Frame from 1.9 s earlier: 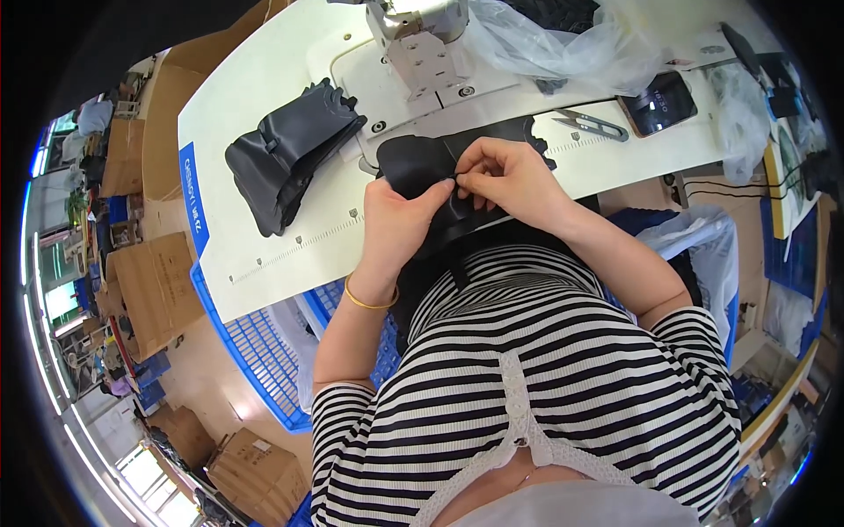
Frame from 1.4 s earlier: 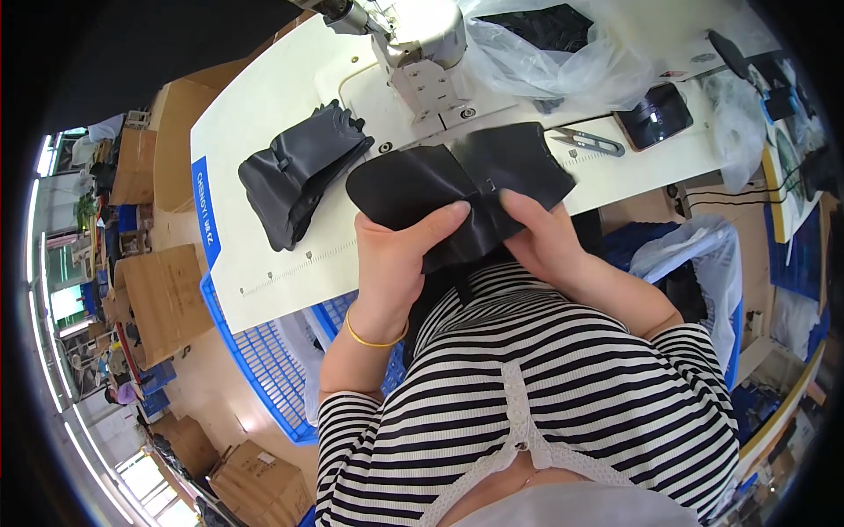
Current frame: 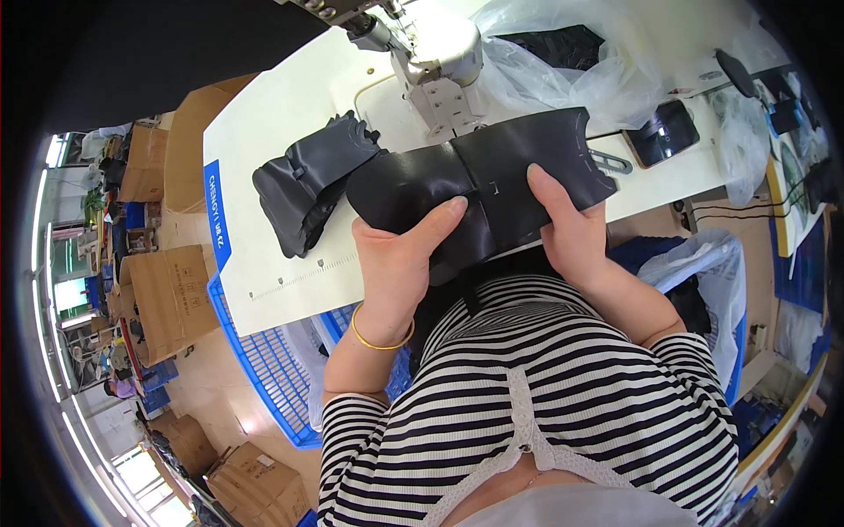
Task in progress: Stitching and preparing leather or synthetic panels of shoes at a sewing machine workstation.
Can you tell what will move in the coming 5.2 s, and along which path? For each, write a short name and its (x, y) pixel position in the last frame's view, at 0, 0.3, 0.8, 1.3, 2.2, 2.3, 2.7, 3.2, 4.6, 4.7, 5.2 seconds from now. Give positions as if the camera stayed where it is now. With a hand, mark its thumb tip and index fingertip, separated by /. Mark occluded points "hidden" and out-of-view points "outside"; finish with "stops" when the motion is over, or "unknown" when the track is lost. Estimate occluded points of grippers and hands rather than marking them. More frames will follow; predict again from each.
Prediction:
black leather shoe panel: (480, 182) (479, 162) (441, 80) (430, 65) (428, 64) (426, 61) (421, 67) (438, 84) (468, 168) stops
left hand: (458, 202)/(443, 179) (453, 183)/(437, 158) (410, 92)/(396, 72) (396, 56)/(388, 53) (395, 56)/(388, 49) (389, 59)/(386, 53) (358, 60)/(373, 54) (391, 113)/(390, 93) (452, 187)/(435, 146) stops
right hand: (530, 174)/(526, 153) (532, 154)/(526, 133) (488, 43)/(489, 41) (476, 18)/(464, 18) (476, 15)/(464, 17) (475, 14)/(465, 20) (471, 10)/(465, 22) (494, 81)/(484, 77) (486, 173)/(482, 150) (486, 175)/(482, 151) (482, 182)/(476, 157)

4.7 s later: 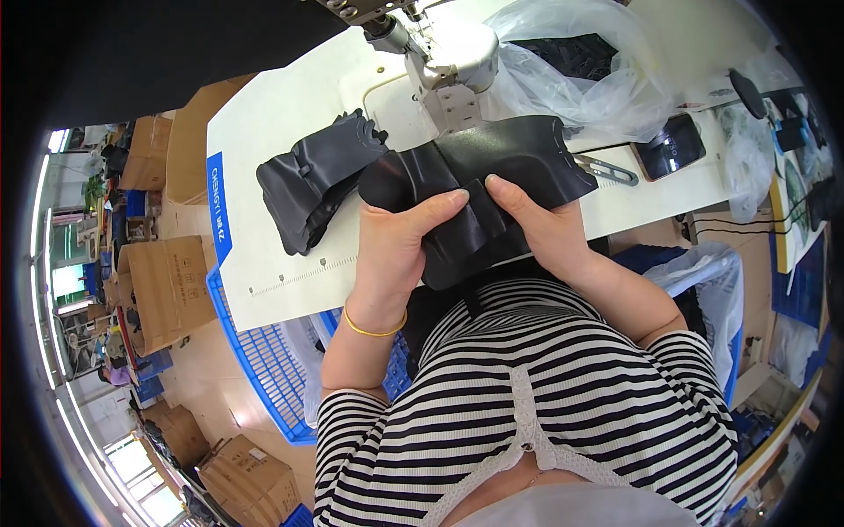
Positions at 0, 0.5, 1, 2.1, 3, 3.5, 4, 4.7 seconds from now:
black leather shoe panel: (477, 178) (476, 178) (479, 180) (477, 183) (447, 85) (441, 81) (443, 82) (435, 78)
left hand: (460, 196)/(444, 152) (461, 193)/(445, 154) (464, 193)/(450, 160) (462, 194)/(447, 163) (412, 77)/(411, 71) (406, 58)/(406, 52) (407, 63)/(404, 53) (400, 63)/(403, 56)
right hand: (495, 185)/(493, 161) (491, 191)/(486, 166) (490, 191)/(490, 172) (487, 195)/(484, 177) (508, 46)/(502, 59) (502, 29)/(488, 34) (497, 30)/(495, 42) (497, 27)/(485, 30)

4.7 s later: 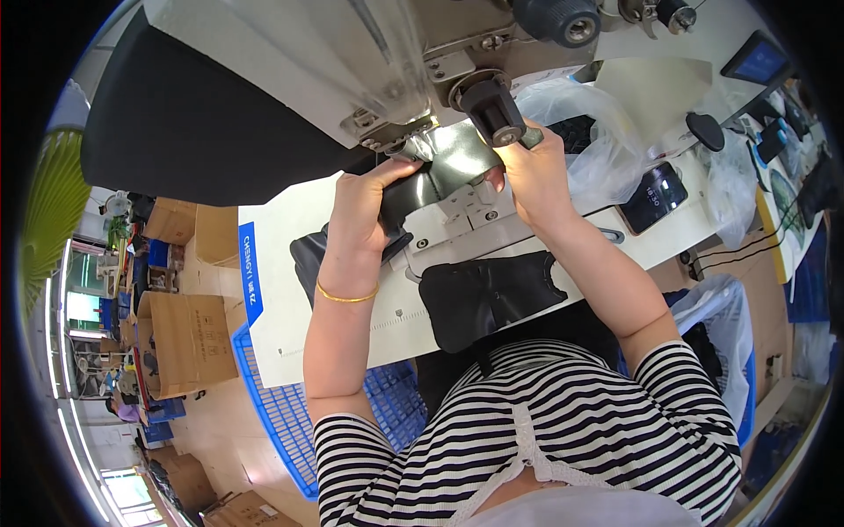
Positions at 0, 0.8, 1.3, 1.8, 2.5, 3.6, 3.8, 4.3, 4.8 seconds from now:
black leather shoe panel: (442, 169) (395, 183) (356, 210) (341, 244) stops
left hand: (412, 164)/(413, 156) (348, 182)/(347, 172) (305, 230)/(306, 249) (291, 269)/(277, 275) (443, 282)/(436, 268) (445, 278)/(448, 268) (445, 281)/(445, 270) (451, 289)/(457, 292) (477, 298)/(476, 302)
right hand: (485, 128)/(476, 130) (491, 150)/(480, 152) (547, 133)/(562, 133) (562, 115)/(567, 114) (492, 285)/(493, 291) (501, 274)/(502, 279) (501, 278)/(501, 282) (499, 274)/(499, 282) (490, 298)/(493, 304)

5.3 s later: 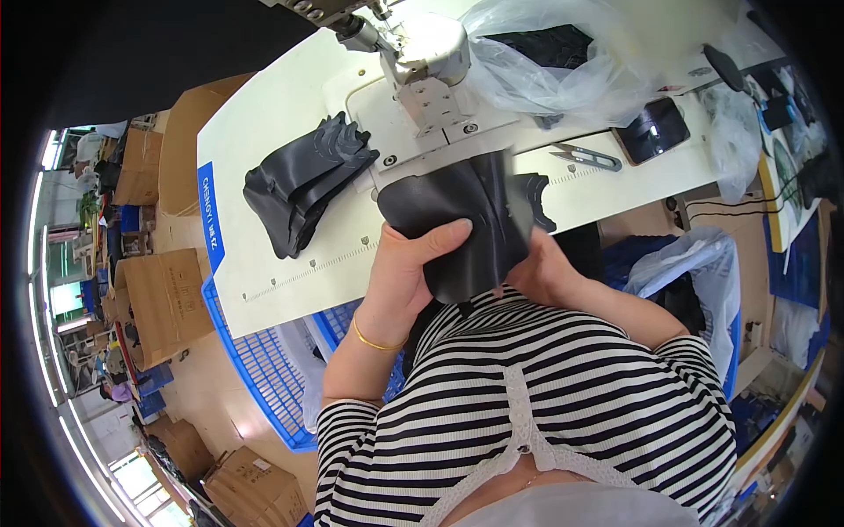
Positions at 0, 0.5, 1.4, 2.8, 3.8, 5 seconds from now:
black leather shoe panel: (464, 224) (473, 190) (473, 185) (416, 72) (411, 70) (451, 141)
left hand: (462, 222)/(453, 190) (465, 205)/(446, 175) (467, 200)/(448, 171) (381, 61)/(373, 53) (364, 59)/(372, 52) (431, 154)/(419, 120)
right hand: (514, 262)/(484, 233) (493, 206)/(491, 172) (490, 197)/(490, 167) (467, 22)/(458, 35) (464, 19)/(457, 30) (474, 150)/(466, 129)

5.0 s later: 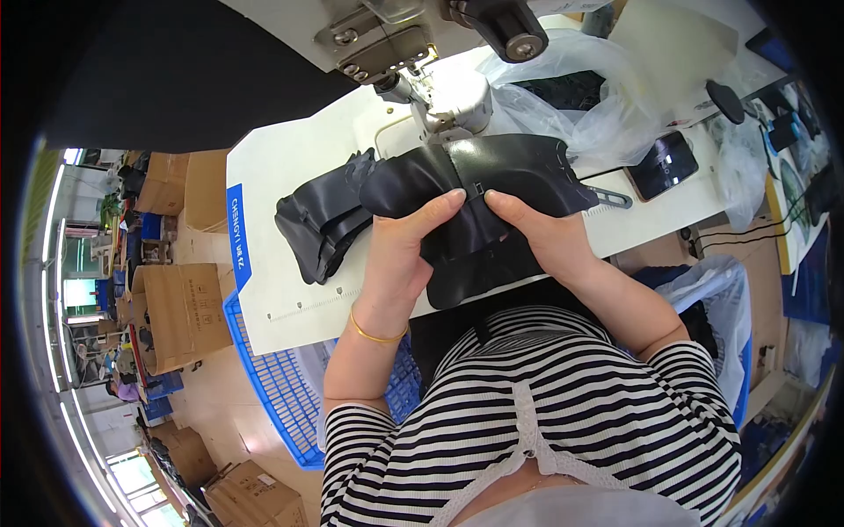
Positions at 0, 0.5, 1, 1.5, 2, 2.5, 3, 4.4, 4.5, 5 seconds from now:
black leather shoe panel: (475, 184) (477, 186) (481, 186) (482, 190) (484, 191) (458, 169) (443, 114) (442, 111) (437, 113) (346, 141)
left hand: (458, 199)/(447, 165) (463, 202)/(449, 170) (463, 198)/(451, 170) (468, 207)/(457, 173) (465, 207)/(455, 174) (441, 186)/(425, 151) (414, 110)/(406, 99) (398, 104)/(405, 95) (383, 103)/(394, 95) (332, 136)/(327, 129)
right hand: (496, 195)/(489, 175) (494, 201)/(487, 182) (494, 207)/(492, 179) (493, 205)/(491, 188) (495, 209)/(494, 185) (502, 170)/(496, 167) (489, 86)/(487, 96) (486, 84)/(479, 88) (484, 85)/(478, 89) (501, 110)/(499, 89)

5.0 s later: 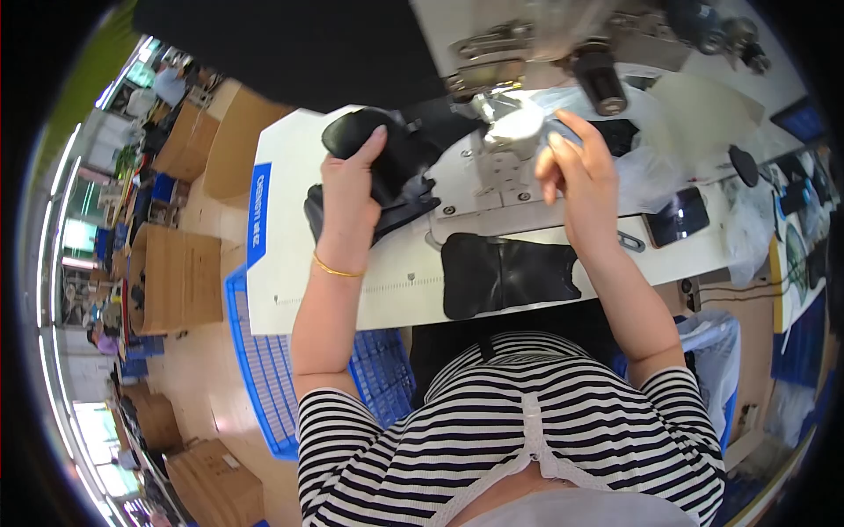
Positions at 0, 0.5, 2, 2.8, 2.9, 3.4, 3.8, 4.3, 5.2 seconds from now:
black leather shoe panel: (400, 142) (358, 206) hidden hidden hidden hidden hidden hidden hidden
stack of black leather panels: (393, 213) (393, 213) (353, 246) (663, 366) (668, 371) (694, 407) (660, 420) (691, 425) hidden
white plastic basket liner bag: (709, 345) (709, 345) (709, 345) (709, 345) (709, 345) (709, 345) (711, 409) (683, 418) (685, 373)
left hand: (384, 135)/(379, 127) (281, 194)/(270, 197) (341, 237)/(342, 222) (669, 367)/(669, 334) (672, 371)/(672, 340) (663, 393)/(663, 356) (641, 396)/(646, 378) (640, 399)/(646, 385) (539, 351)/(542, 338)
right hand: (550, 145)/(550, 125) (420, 246)/(418, 232) (370, 245)/(378, 240) (678, 374)/(666, 356) (679, 377)/(668, 360) (672, 412)/(673, 400) (635, 447)/(651, 450) (699, 464)/(688, 468) (574, 370)/(562, 351)

